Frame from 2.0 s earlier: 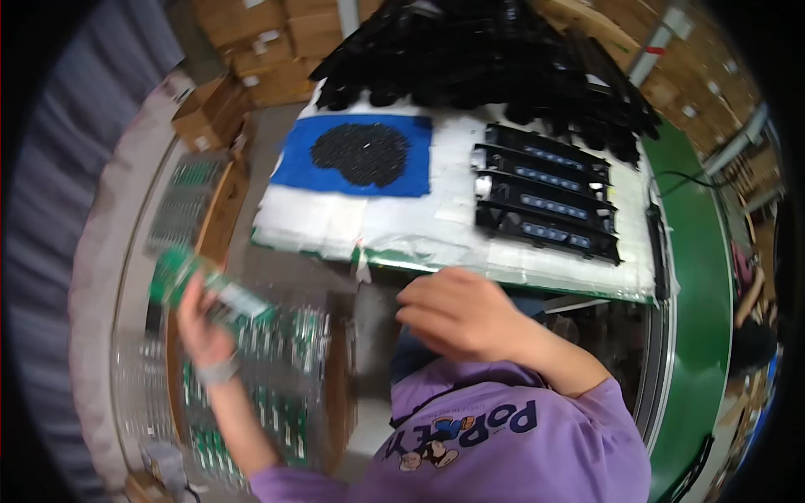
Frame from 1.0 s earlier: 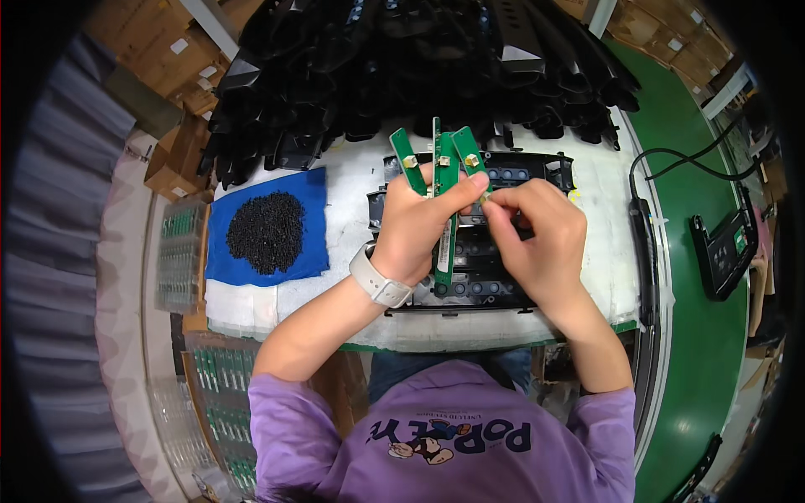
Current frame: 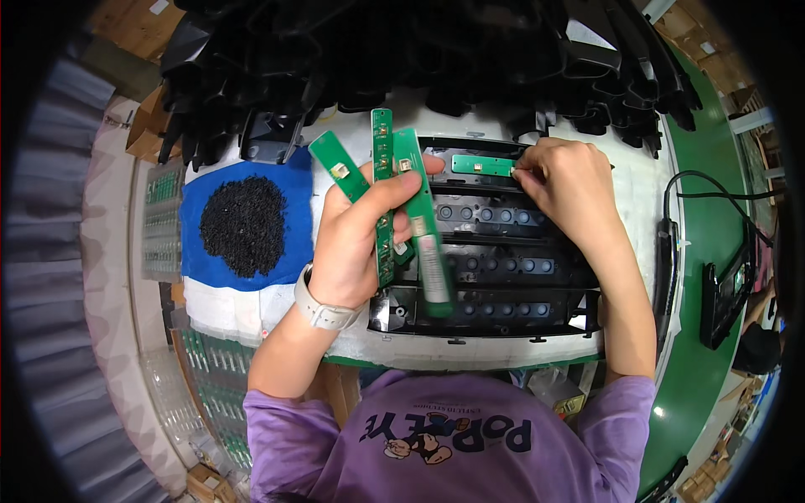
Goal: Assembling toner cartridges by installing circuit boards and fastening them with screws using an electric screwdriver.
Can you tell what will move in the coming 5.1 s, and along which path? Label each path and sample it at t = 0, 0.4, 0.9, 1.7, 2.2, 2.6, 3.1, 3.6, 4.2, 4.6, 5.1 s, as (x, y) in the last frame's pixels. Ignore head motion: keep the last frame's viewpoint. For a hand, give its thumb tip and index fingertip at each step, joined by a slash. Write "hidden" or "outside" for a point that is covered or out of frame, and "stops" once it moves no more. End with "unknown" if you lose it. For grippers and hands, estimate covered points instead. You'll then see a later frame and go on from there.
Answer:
green circuit board: (423, 223) (453, 213) (449, 165) (497, 209) (485, 209) (490, 209) (497, 208) stops
green circuit board: (384, 200) (395, 171) (373, 166) (378, 194) (400, 189) (413, 179) (503, 270) (496, 263) stops
green circuit board: (357, 189) (367, 193) (348, 193) (351, 198) (366, 207) (381, 219) (356, 206) (364, 210) (387, 227) (411, 268) (500, 325)
left hand: (413, 178)/(435, 166) (428, 174)/(442, 163) (410, 162)/(418, 166) (350, 138)/(401, 139) (382, 150)/(408, 149) (393, 155)/(432, 133) (353, 143)/(383, 129) (370, 144)/(401, 142) (356, 125)/(441, 155) (405, 157)/(499, 198) (255, 200)/(234, 198)
right hand: (529, 172)/(533, 169) (505, 197)/(500, 178) (468, 197)/(487, 192) (518, 219)/(521, 214) (497, 220)/(513, 215) (439, 206)/(447, 194) (531, 280)/(536, 277) (520, 275)/(529, 273) (462, 260)/(459, 242) (436, 275)/(432, 246) (530, 321)/(536, 313)

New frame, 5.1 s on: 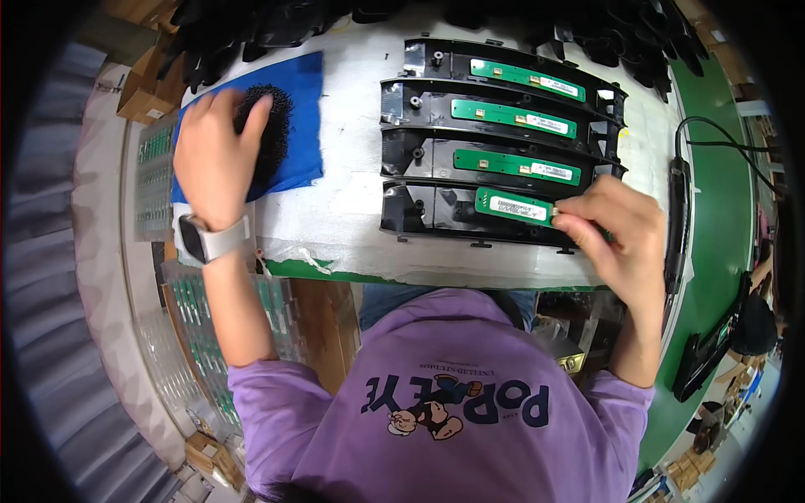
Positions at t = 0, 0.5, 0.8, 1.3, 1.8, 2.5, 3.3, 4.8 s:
green circuit board: (540, 211) (517, 209) (522, 211) (517, 210) (523, 212) stops
black electric screwdriver: (679, 216) (679, 216) (679, 216) (679, 216) (679, 216) (736, 154) hidden (715, 76)
left hand: (261, 101)/(238, 101) (237, 113)/(228, 114) (246, 100)/(249, 103) (267, 92)/(268, 115) (421, 78)/(415, 109) (539, 66)/(549, 85) (561, 117)/(564, 107) (540, 109)/(542, 101)
right hand: (564, 218)/(570, 209) (539, 212)/(550, 211) (543, 214)/(554, 210) (540, 212)/(544, 206) (685, 192)/(699, 192) unknown

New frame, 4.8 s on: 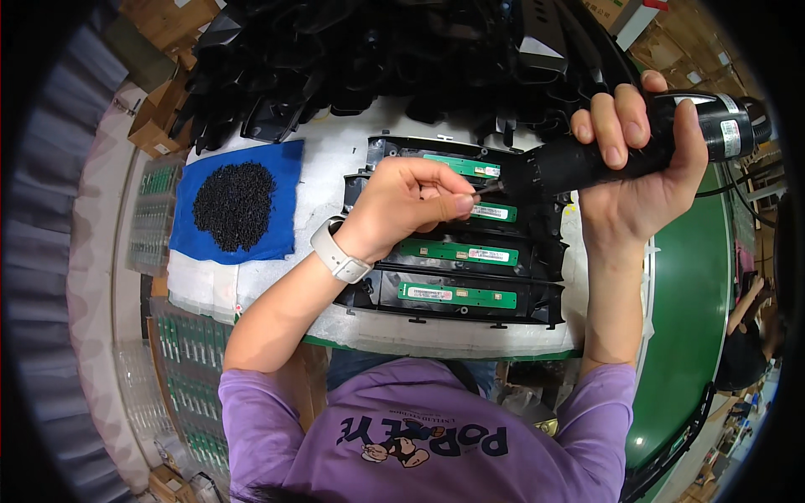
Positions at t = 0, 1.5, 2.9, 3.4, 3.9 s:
black electric screwdriver: (629, 145) (542, 71) (607, 132) (662, 124) (659, 141)
left hand: (468, 204)/(473, 195) (461, 174)/(434, 186) (441, 150)/(481, 161) (457, 167)/(470, 181) (453, 169)/(471, 178)
right hand: (690, 105)/(656, 77) (486, 74)/(495, 75) (613, 114)/(576, 84) (719, 117)/(675, 65) (731, 135)/(690, 68)

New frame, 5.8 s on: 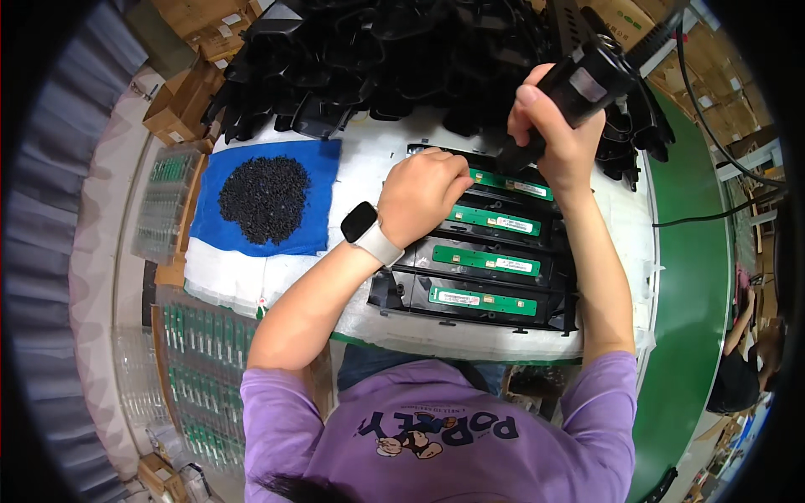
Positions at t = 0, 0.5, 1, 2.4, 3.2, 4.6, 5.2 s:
black electric screwdriver: (569, 98) (557, 94) (624, 129) (511, 80) (665, 175) (650, 129) (633, 125)
left hand: (469, 180)/(460, 179) (470, 177)/(459, 178) (482, 173)/(483, 171) (266, 179)/(263, 182) (471, 187)/(481, 185) (452, 195)/(460, 197) (432, 180)/(441, 183)
right hand: (523, 90)/(526, 93) (507, 89)/(510, 100) (671, 98)/(639, 80) (455, 90)/(466, 100) (730, 164)/(712, 120) (629, 110)/(616, 99) (606, 110)/(599, 105)

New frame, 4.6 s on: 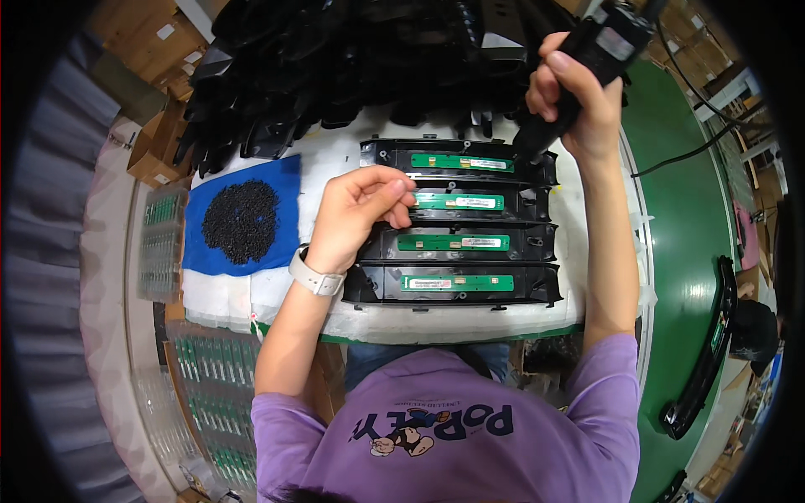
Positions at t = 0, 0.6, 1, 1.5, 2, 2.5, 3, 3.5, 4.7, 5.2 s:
black electric screwdriver: (585, 69) (570, 72) (564, 77) (545, 80) (574, 127) (563, 123) (543, 112) (524, 106) (564, 144) (582, 136)
left hand: (402, 184)/(413, 184) (380, 174)/(391, 175) (359, 163)/(372, 167) (380, 160)/(394, 167) (433, 192)/(436, 197) (439, 215)/(442, 213) (443, 224)/(428, 217) (441, 221)/(422, 224) (416, 165)/(453, 169) (427, 191)/(435, 196)
right hand: (555, 56)/(542, 49) (536, 64)/(530, 62) (527, 73)/(530, 84) (500, 91)/(503, 81) (636, 89)/(594, 60) (612, 79)/(571, 64) (496, 131)/(486, 106) (471, 126)/(477, 134) (610, 138)/(552, 88) (671, 113)/(611, 63)

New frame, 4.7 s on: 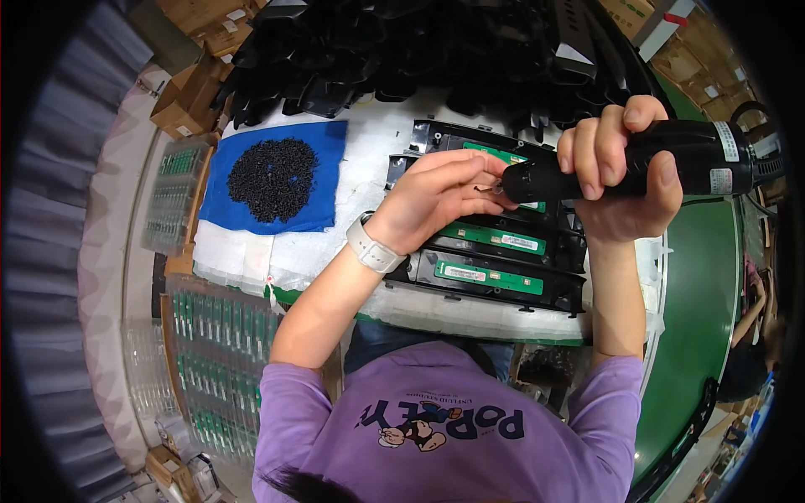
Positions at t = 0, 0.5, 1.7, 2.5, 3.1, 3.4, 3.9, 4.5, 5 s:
black electric screwdriver: (635, 163) (646, 160) (569, 104) (542, 87) (602, 116) (625, 157) (606, 154) (601, 145) (574, 143)
left hand: (477, 153)/(508, 164) (481, 180)/(486, 187) (278, 180)/(257, 171) (272, 177)/(265, 177) (351, 174)/(353, 173) (442, 211)/(446, 209) (450, 229)/(450, 219) (454, 234)/(448, 223) (448, 256)/(442, 247)
right hand: (673, 168)/(634, 111) (720, 160)/(685, 105) (535, 96)/(524, 86) (495, 92)/(500, 98) (608, 109)/(565, 77) (706, 161)/(652, 98) (647, 145)/(586, 101) (624, 115)/(578, 90) (602, 88)/(558, 82)

